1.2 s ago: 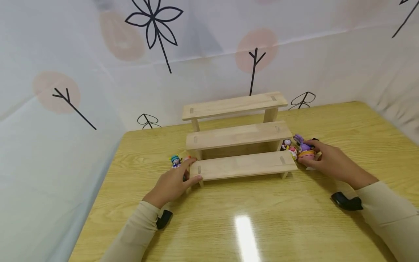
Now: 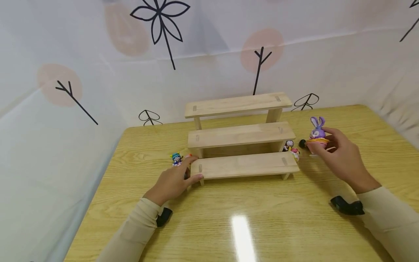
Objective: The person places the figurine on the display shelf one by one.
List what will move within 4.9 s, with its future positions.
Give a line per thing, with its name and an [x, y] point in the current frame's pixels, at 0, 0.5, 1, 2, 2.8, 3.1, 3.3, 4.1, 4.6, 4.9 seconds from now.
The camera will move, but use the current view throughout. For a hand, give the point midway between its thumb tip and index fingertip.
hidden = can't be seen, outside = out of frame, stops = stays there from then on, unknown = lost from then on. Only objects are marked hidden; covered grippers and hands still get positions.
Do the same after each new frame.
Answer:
purple rabbit figurine: [318, 138] [310, 139] [282, 137] [215, 126] [203, 127] [204, 126] [200, 126] stops
right hand: [323, 137] [314, 140] [287, 138] [219, 127] [209, 129] [212, 128] [218, 127] [291, 120] [294, 126] [287, 134]

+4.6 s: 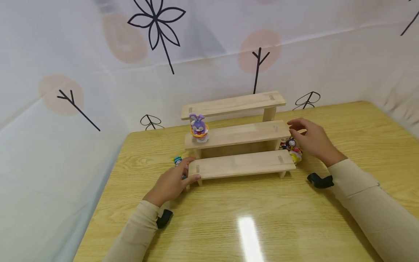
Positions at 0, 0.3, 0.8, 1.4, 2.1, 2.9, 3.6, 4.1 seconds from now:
small pink piglet figurine: hidden hidden hidden [294, 137] [295, 121] [242, 127] [217, 132] [215, 132]
right hand: [295, 126] [289, 134] [290, 143] [294, 137] [301, 117] [247, 122] [219, 128] [217, 126]

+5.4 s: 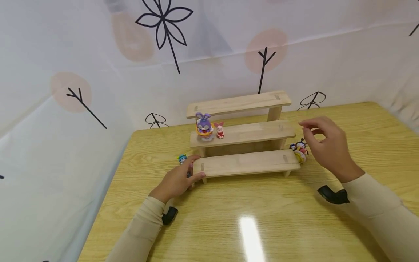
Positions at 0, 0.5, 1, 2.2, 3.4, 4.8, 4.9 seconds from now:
pink bear figurine with red hat: [301, 154] [301, 154] [300, 153] [311, 149] [319, 136] [258, 126] [254, 126]
right hand: [309, 126] [306, 142] [304, 153] [314, 149] [323, 133] [261, 125] [256, 124]

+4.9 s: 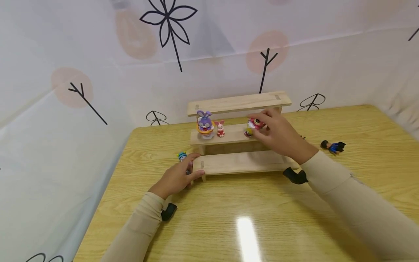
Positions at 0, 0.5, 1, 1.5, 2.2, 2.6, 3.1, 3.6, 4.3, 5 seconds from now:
pink bear figurine with red hat: [254, 125] [241, 122] [236, 124] stops
dark-hooded white-faced figurine: [300, 143] [300, 143] [300, 143] [300, 143] [300, 143] [300, 143] [301, 143] [300, 142] [301, 136] [287, 123]
right hand: [256, 124] [241, 120] [241, 119] [266, 122] [316, 127] [308, 136] [305, 140] [301, 140] [303, 134] [291, 121]

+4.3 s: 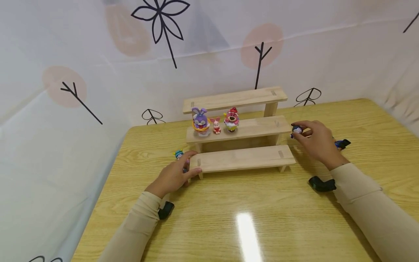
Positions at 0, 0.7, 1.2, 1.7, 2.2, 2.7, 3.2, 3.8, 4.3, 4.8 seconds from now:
dark-hooded white-faced figurine: [297, 131] [283, 118] [256, 121] [249, 122] stops
toy man in blue shirt: [339, 144] [339, 144] [339, 144] [339, 144] [339, 144] [339, 144] [339, 144] [339, 144] [337, 144] [320, 149]
right hand: [299, 129] [287, 116] [259, 118] [251, 121] [251, 120] [273, 125] [307, 131] [341, 130] [338, 140] [318, 148]

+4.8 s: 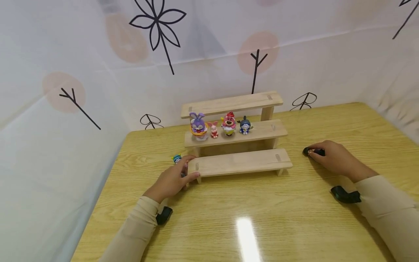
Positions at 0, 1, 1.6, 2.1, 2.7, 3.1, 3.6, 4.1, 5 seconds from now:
toy man in blue shirt: [315, 152] [302, 144] [291, 131] [272, 124] [266, 124] stops
left hand: [204, 164] [204, 165] [204, 165] [205, 165] [204, 165] [204, 165] [204, 165] [204, 165] [195, 160]
right hand: [315, 151] [302, 142] [293, 129] [278, 120] [274, 119] [276, 117] [299, 122] [291, 145] [285, 155]

